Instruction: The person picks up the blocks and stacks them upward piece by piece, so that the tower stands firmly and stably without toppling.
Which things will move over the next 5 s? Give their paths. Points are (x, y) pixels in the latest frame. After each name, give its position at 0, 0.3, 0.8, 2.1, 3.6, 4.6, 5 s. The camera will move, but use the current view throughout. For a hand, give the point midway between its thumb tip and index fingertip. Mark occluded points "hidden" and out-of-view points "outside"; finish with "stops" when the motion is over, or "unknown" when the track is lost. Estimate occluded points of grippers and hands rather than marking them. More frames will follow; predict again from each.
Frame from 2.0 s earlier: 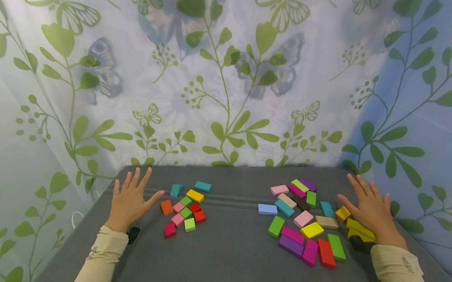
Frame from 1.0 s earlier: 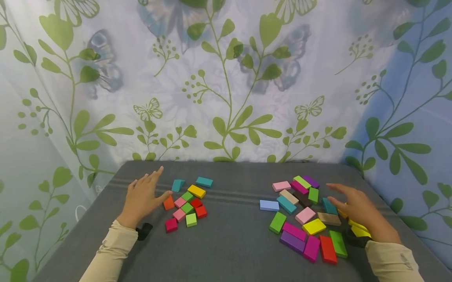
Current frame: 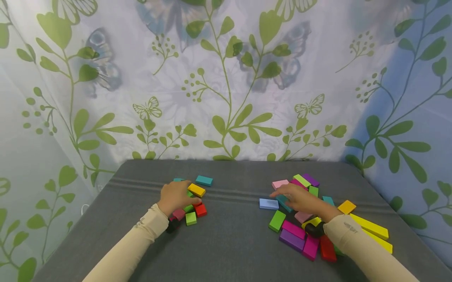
yellow-orange block: (197, 190) (197, 190) (200, 190) (223, 214) (228, 221) stops
light blue block: (269, 204) (269, 204) (269, 203) (249, 214) (239, 221) stops
left hand: (198, 194) (199, 199) (200, 197) (226, 216) (229, 220) (206, 183) (210, 185)
right hand: (280, 202) (274, 202) (271, 203) (251, 216) (252, 216) (284, 223) (283, 224)

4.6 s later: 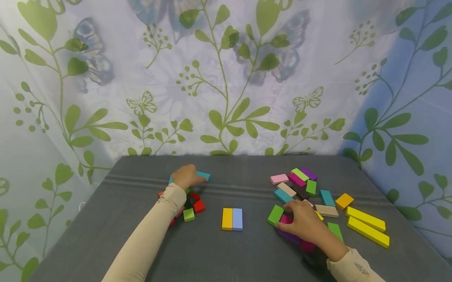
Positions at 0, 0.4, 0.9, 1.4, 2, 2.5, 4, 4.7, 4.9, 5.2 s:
teal block: (203, 176) (205, 176) (208, 177) (215, 179) (235, 193) (250, 215) (248, 219) stops
green block: (275, 215) (275, 215) (275, 215) (274, 214) (274, 215) (273, 215) (257, 219) stops
left hand: (203, 179) (207, 181) (208, 182) (217, 181) (237, 197) (251, 217) (248, 221) (229, 209) (227, 209) (226, 217)
right hand: (283, 219) (282, 219) (281, 219) (281, 218) (280, 218) (279, 218) (264, 220) (294, 235) (299, 241) (299, 240)

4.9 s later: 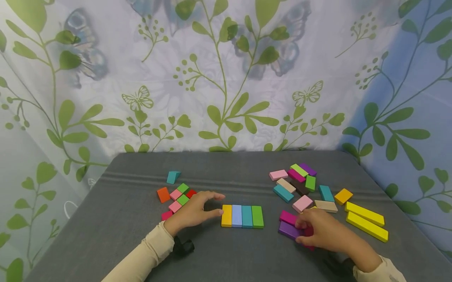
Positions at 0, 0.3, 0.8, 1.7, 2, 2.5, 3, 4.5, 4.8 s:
purple block: (290, 230) (290, 231) (280, 212) (251, 198) (244, 200) (233, 201) stops
teal block: (283, 193) (283, 193) (283, 193) (283, 193) (283, 193) (283, 193) (283, 193) (264, 199) (255, 200)
left hand: (226, 207) (225, 214) (225, 217) (225, 217) (225, 217) (224, 217) (224, 216) (227, 212) (227, 212)
right hand: (299, 237) (299, 236) (287, 216) (259, 200) (252, 200) (242, 202) (252, 198) (274, 202) (266, 202)

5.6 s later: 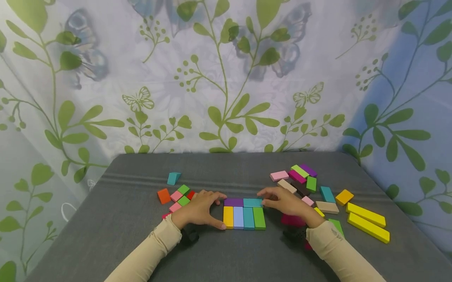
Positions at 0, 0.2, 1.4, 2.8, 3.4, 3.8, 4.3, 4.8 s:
magenta block: (293, 220) (293, 220) (291, 225) (244, 240) (234, 234) stops
right hand: (263, 201) (271, 201) (299, 227) (257, 242) (247, 239) (247, 238) (251, 236) (289, 229)

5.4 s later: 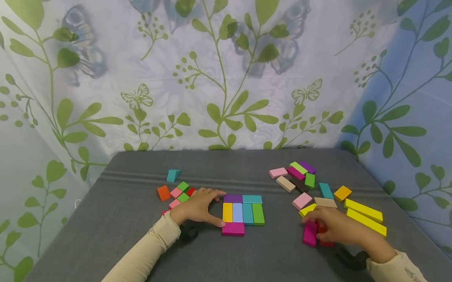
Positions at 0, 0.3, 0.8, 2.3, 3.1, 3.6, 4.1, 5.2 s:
magenta block: (310, 233) (300, 236) (272, 236) (255, 230) stops
natural wood block: (285, 184) (285, 184) (285, 184) (285, 184) (278, 192) (277, 194) (258, 197) (232, 211)
right hand: (313, 233) (306, 236) (284, 237) (279, 200) (279, 189) (283, 196) (265, 199) (238, 214)

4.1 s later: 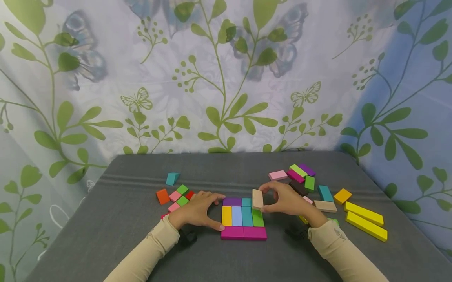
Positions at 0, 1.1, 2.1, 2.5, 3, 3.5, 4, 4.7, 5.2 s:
natural wood block: (258, 200) (232, 214) stops
light pink block: (278, 175) (278, 175) (277, 175) (275, 176) (265, 185) (256, 209) (253, 214) stops
right hand: (264, 201) (237, 217) (285, 181) (281, 180) (272, 187) (261, 210) (259, 216) (290, 209) (342, 211)

